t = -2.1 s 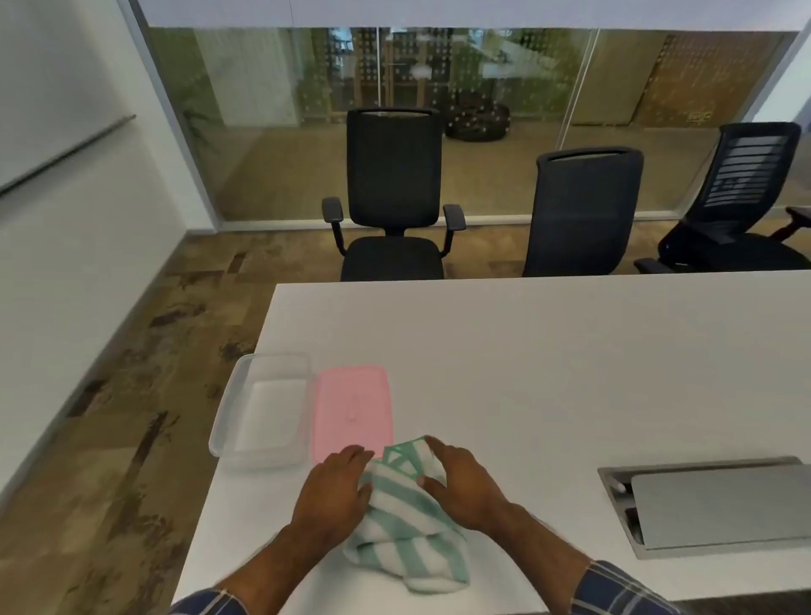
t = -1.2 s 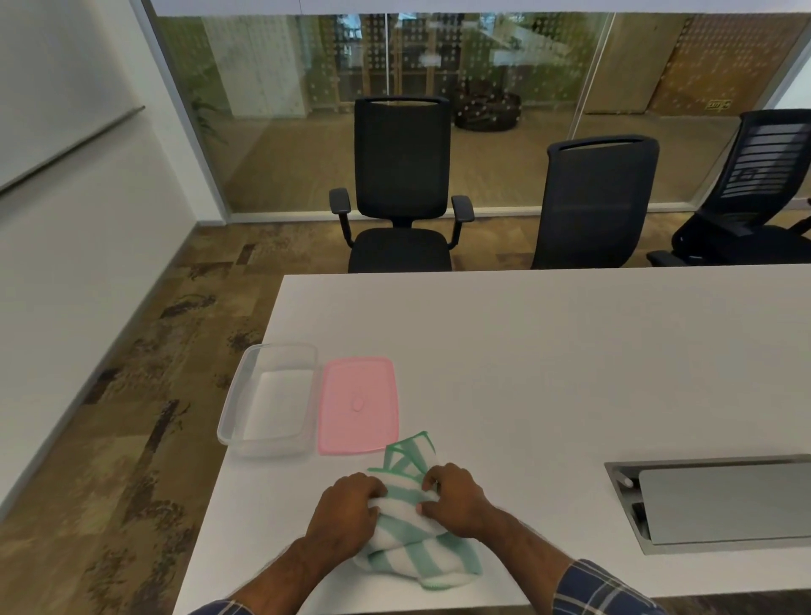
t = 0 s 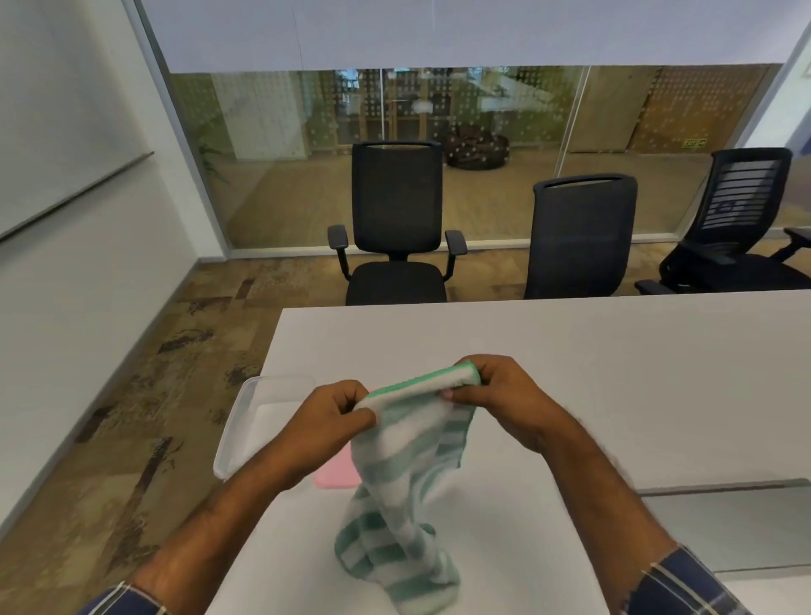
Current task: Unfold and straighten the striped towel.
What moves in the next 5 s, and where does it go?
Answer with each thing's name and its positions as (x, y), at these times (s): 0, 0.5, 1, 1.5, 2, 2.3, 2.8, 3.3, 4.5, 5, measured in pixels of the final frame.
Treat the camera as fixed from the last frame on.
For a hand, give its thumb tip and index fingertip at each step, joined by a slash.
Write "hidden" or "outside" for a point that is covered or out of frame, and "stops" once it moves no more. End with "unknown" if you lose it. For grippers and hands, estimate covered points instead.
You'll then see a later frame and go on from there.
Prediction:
green and white striped towel: (403, 476) (403, 474) (410, 459) (376, 479) (412, 421) (385, 447) (431, 405) (409, 410) (394, 439) (396, 427)
left hand: (375, 415)/(377, 418) (411, 352)/(402, 346) (394, 418)/(391, 412) (398, 360)/(402, 353) (358, 401)/(362, 401) (397, 363)/(413, 355) (352, 394)/(353, 390) (350, 317)/(363, 327) (385, 329)/(392, 324) (385, 333)/(401, 327)
right hand: (439, 392)/(439, 383) (400, 358)/(399, 342) (450, 300)/(448, 309) (392, 375)/(388, 368) (464, 348)/(456, 352) (389, 384)/(389, 355) (433, 339)/(437, 345) (471, 309)/(462, 325) (409, 337)/(401, 336) (393, 338)/(397, 349)

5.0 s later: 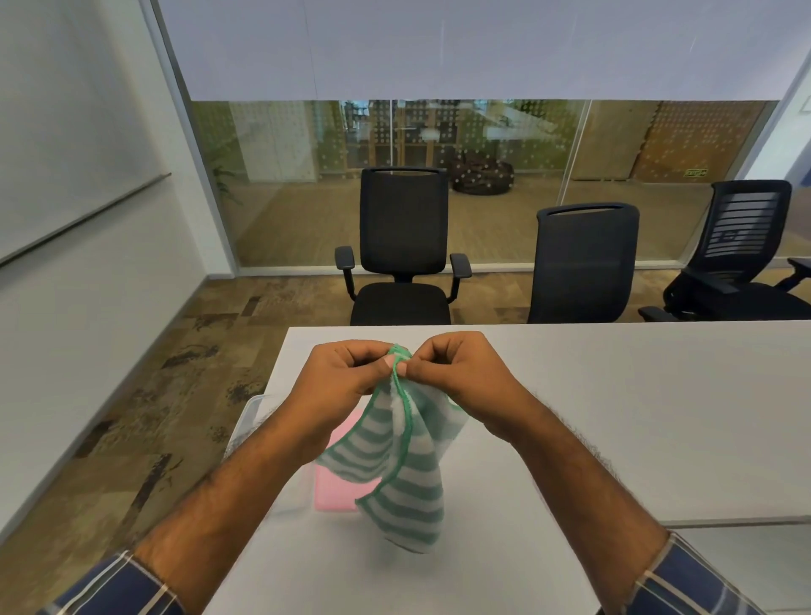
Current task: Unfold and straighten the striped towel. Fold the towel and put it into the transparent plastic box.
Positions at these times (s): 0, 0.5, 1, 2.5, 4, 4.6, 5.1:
green and white striped towel: (399, 450) (412, 473) (341, 392) (384, 393) (426, 518) (429, 505) (429, 508)
left hand: (391, 356)/(406, 351) (399, 365)/(407, 359) (299, 308)/(314, 302) (282, 320)/(294, 319) (345, 517)/(351, 525) (376, 452)/(384, 450) (376, 459)/(375, 464)
right hand: (398, 361)/(402, 373) (403, 356)/(403, 376) (429, 409)/(441, 408) (469, 318)/(467, 293) (501, 519)/(496, 514) (485, 473)/(482, 471) (481, 485)/(480, 486)

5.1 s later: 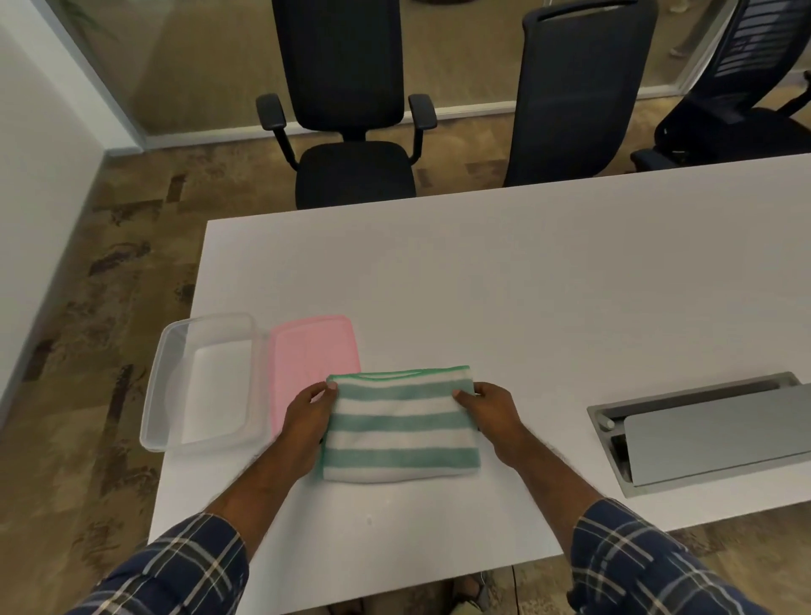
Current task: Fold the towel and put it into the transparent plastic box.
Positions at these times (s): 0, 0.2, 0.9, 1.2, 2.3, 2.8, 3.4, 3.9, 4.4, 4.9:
green and white striped towel: (400, 425) (399, 426) (402, 453) (399, 467) (360, 455) (309, 452) (151, 385) (141, 373) (158, 370) (187, 391)
pink plastic lid: (313, 361) (313, 361) (313, 361) (313, 361) (313, 361) (313, 361) (313, 361) (313, 361) (313, 361) (307, 380)
left hand: (334, 383)/(335, 384) (339, 425)/(339, 428) (353, 461)/(319, 450) (366, 470)/(354, 457) (372, 439)/(377, 404) (333, 430)/(296, 374) (209, 403)/(203, 340) (209, 406)/(196, 359) (211, 388)/(209, 353) (207, 405)/(213, 360)
right hand: (457, 394)/(456, 393) (457, 417)/(460, 414) (452, 454)/(479, 437) (454, 460)/(459, 449) (404, 439)/(395, 395) (363, 422)/(373, 370) (232, 394)/(235, 345) (181, 376)/(192, 347) (213, 379)/(213, 374) (344, 391)/(361, 383)

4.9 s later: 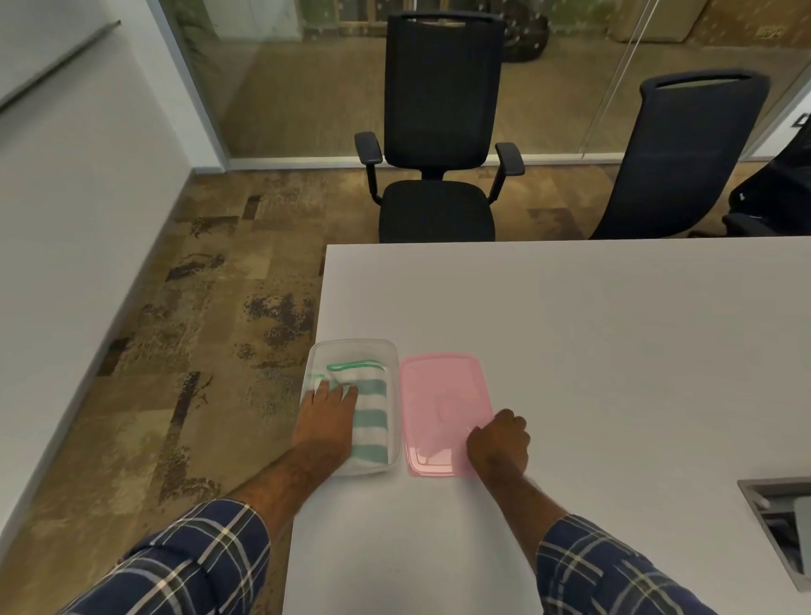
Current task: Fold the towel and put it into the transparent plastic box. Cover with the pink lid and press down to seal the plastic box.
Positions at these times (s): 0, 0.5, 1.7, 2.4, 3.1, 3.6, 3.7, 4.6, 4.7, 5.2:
pink plastic lid: (445, 413) (454, 419) (516, 370) (425, 395) (351, 407) (350, 401) (350, 401) (354, 398) stops
left hand: (345, 426)/(350, 381) (351, 428)/(350, 372) (496, 368)/(485, 355) (376, 391)/(371, 370) (315, 407)/(311, 396) (315, 401)/(302, 385) (315, 402)/(298, 383) (339, 389)/(319, 358) stops
right hand: (482, 429)/(496, 422) (505, 451)/(508, 444) (498, 434)/(505, 413) (432, 420)/(466, 377) (363, 422)/(396, 391) (367, 387)/(395, 353) (365, 376)/(391, 338) (364, 382)/(387, 344) (371, 378)/(396, 344) (380, 368)/(382, 342)

